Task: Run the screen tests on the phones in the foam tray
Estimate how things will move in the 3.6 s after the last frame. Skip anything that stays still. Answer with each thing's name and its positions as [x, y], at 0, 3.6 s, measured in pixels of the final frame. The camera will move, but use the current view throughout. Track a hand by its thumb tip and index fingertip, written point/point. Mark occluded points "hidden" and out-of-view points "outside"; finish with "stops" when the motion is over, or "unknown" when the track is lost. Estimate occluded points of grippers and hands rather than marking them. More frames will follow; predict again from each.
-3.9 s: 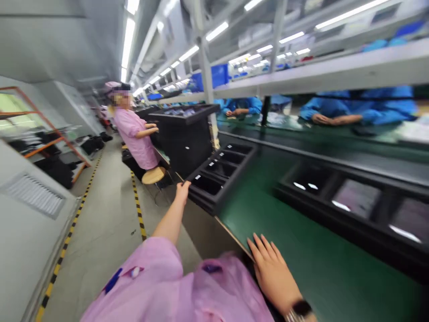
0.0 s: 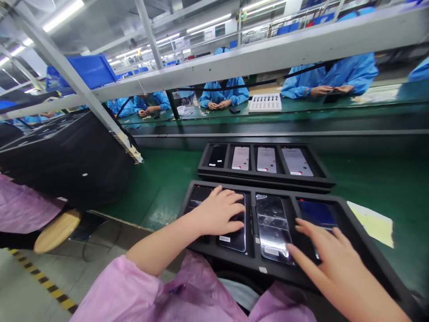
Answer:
stack of black foam trays: [70, 163] [99, 156]
left hand: [242, 225]/[246, 214] [72, 189]/[70, 193]
right hand: [291, 247]/[293, 223] [158, 220]/[155, 200]

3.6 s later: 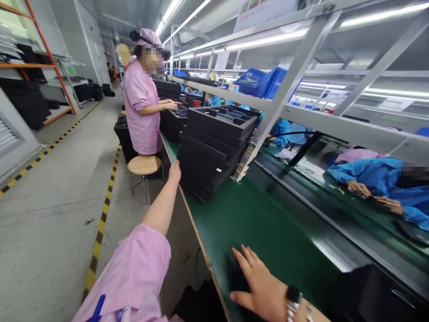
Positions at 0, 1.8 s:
stack of black foam trays: [214, 150] [253, 171]
left hand: [182, 160]/[178, 160] [190, 179]/[183, 177]

